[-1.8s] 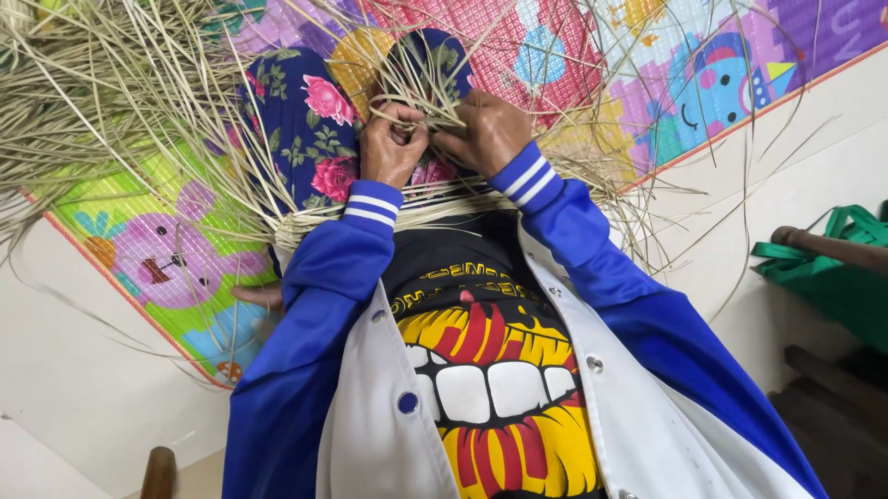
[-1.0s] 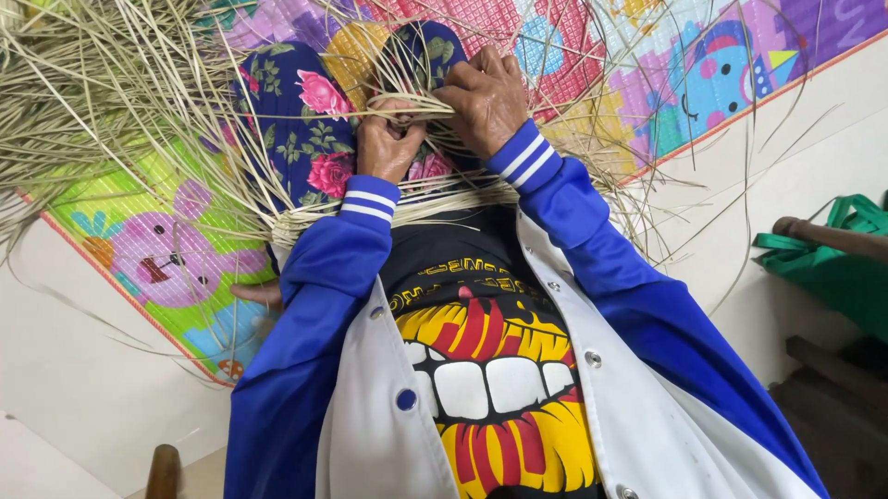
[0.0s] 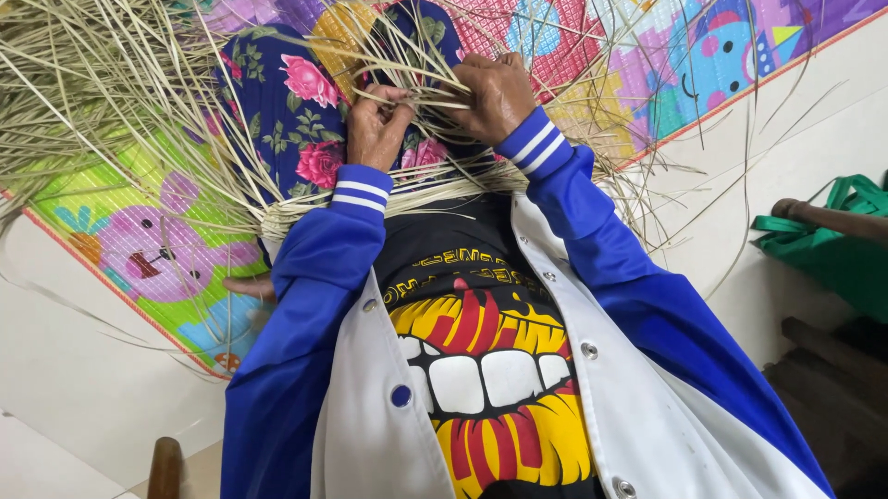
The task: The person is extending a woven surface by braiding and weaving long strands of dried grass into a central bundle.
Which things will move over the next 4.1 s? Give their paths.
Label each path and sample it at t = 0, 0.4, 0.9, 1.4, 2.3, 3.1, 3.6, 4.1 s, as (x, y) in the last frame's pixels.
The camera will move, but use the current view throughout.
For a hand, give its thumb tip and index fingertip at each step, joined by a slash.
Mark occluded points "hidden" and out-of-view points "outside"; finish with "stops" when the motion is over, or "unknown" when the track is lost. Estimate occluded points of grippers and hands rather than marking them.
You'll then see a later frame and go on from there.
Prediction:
left hand: (408, 108)/(409, 100) (406, 105)/(406, 103) (416, 106)/(412, 104) (414, 104)/(408, 108) (411, 102)/(414, 98) (400, 89)/(407, 108) outside (368, 122)/(353, 122)
right hand: (447, 102)/(455, 99) (453, 103)/(453, 99) (452, 109)/(452, 105) (760, 53)/(804, 24) (420, 146)/(433, 109) (423, 127)/(431, 87) (429, 119)/(434, 84) (432, 115)/(437, 77)

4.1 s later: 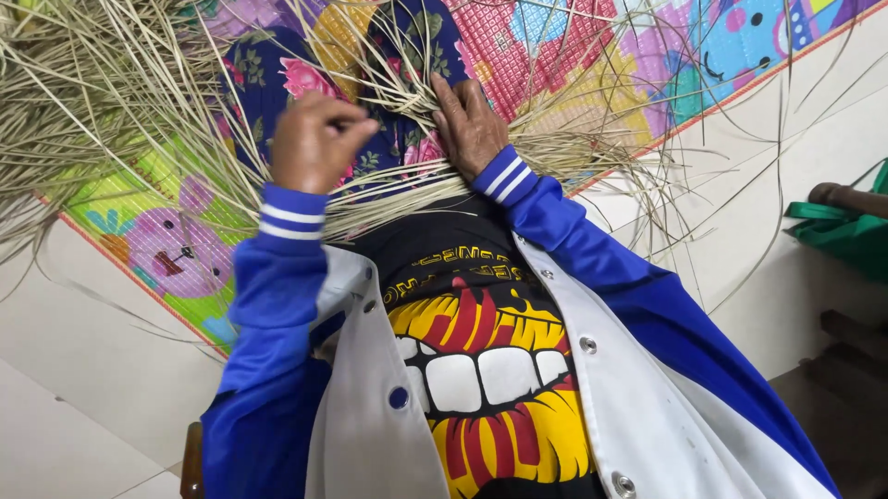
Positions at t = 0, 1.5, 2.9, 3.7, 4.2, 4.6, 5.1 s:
left hand: (369, 120)/(354, 121) (399, 99)/(390, 105) (399, 104)/(398, 105) (400, 96)/(400, 102) (402, 97)/(401, 103) (403, 98)/(402, 106) (397, 101)/(396, 88)
right hand: (435, 109)/(438, 71) (426, 88)/(420, 85) (435, 109)/(440, 86) (425, 88)/(436, 91) (423, 87)/(433, 86) (418, 94)/(409, 78) (423, 85)/(425, 85)

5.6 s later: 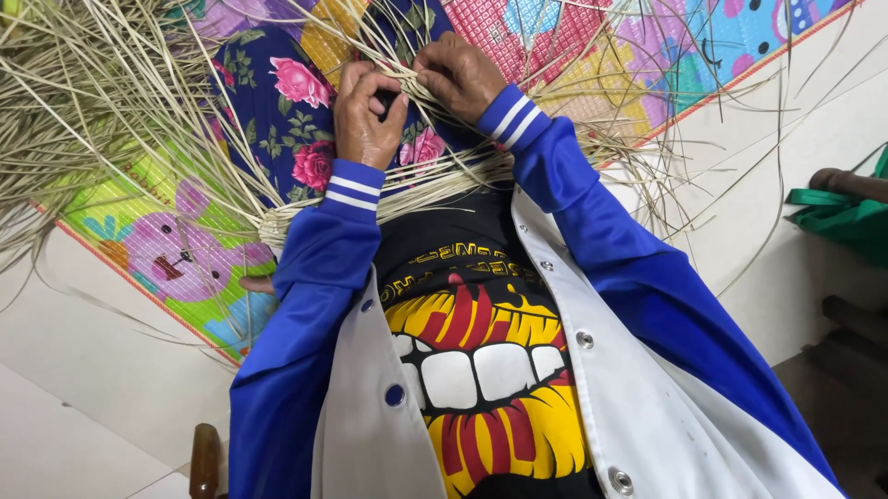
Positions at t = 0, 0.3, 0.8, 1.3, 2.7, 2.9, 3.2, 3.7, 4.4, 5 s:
left hand: (405, 98)/(397, 95) (399, 96)/(393, 90) (398, 97)/(394, 84) (407, 93)/(400, 87) outside outside (367, 96)/(349, 110) (398, 94)/(391, 88) (404, 98)/(390, 75) (402, 97)/(398, 81)
right hand: (420, 75)/(423, 77) (423, 77)/(411, 62) (420, 88)/(415, 68) (417, 85)/(417, 83) (414, 78)/(417, 79) (415, 79)/(418, 82) (413, 71)/(416, 77) (414, 82)/(411, 74) (421, 75)/(412, 65) (425, 74)/(414, 66)

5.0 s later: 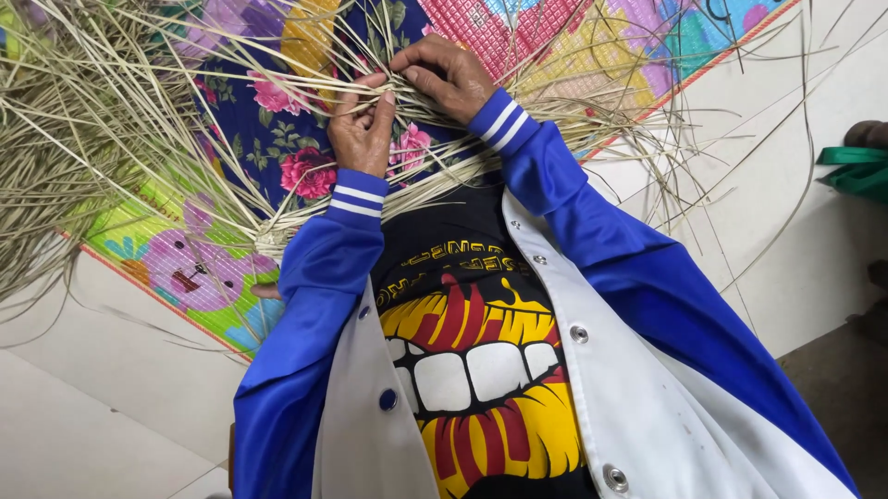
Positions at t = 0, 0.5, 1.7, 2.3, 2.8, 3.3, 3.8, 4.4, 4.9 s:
left hand: (389, 99)/(384, 82) (384, 96)/(382, 88) (388, 94)/(385, 91) (389, 100)/(388, 94) (391, 95)/(387, 91) (390, 95)/(389, 90) (364, 77)/(383, 85) (383, 109)/(356, 88) (382, 111)/(378, 105)
right hand: (408, 73)/(395, 67) (411, 84)/(417, 84) (410, 87)/(393, 82) (391, 73)/(396, 73) (403, 86)/(406, 83) (398, 81)/(402, 77) (397, 91)/(395, 85) (402, 90)/(403, 83) (403, 87)/(403, 80)

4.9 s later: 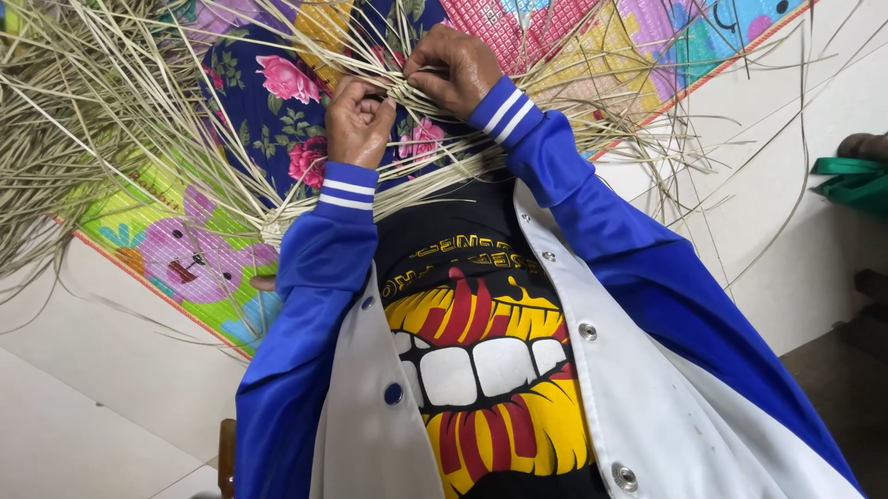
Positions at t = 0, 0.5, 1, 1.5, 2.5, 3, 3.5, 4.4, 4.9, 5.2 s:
left hand: (390, 103)/(386, 98) (390, 99)/(382, 97) (390, 98)/(383, 95) (396, 102)/(391, 94) (399, 98)/(394, 93) (388, 97)/(391, 99) (397, 100)/(390, 93) (384, 89)/(392, 83) stops
right hand: (412, 79)/(414, 73) (412, 80)/(416, 73) (413, 79)/(417, 74) (412, 78)/(417, 73) (416, 79)/(410, 73) (415, 85)/(404, 78) (415, 84)/(414, 77) (416, 90)/(406, 64) (426, 95)/(423, 84) (434, 118)/(436, 111)

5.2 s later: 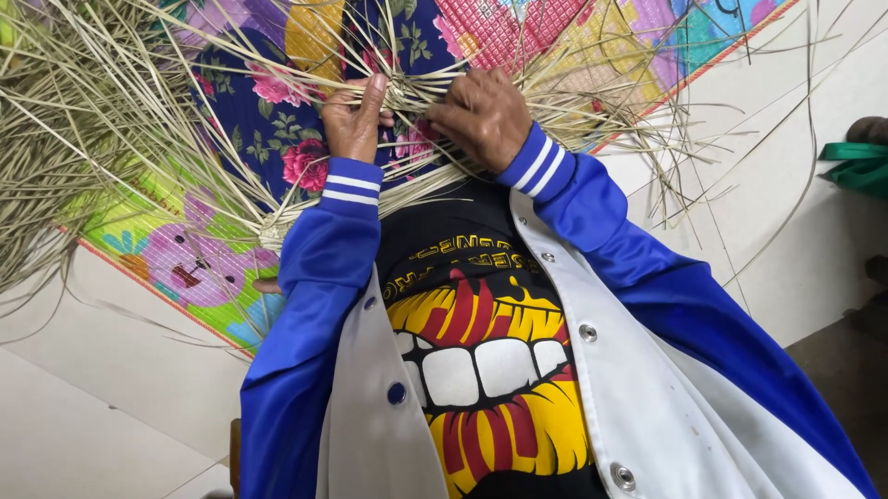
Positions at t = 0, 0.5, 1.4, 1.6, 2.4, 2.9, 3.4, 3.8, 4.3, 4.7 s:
partly woven dried grass bundle: (398, 94) (400, 97) (393, 99) (391, 99) (389, 103) (388, 103) (390, 106) (390, 105) (397, 101) (426, 125)
left hand: (382, 82)/(384, 83) (392, 90)/(386, 85) (380, 78)/(385, 87) (377, 76)/(379, 85) (366, 82)/(355, 83) (357, 79)/(362, 76) (348, 78)/(363, 84) (351, 76)/(367, 81) (387, 97)/(379, 79) (420, 127)/(409, 109)
right hand: (430, 115)/(432, 108) (433, 134)/(436, 128) (392, 79)/(399, 75) (397, 81)/(401, 79) (406, 91)/(402, 84) (407, 90)/(397, 74) (400, 89)/(397, 77) (403, 88)/(406, 84) (402, 87)/(406, 83) (436, 114)/(442, 113)

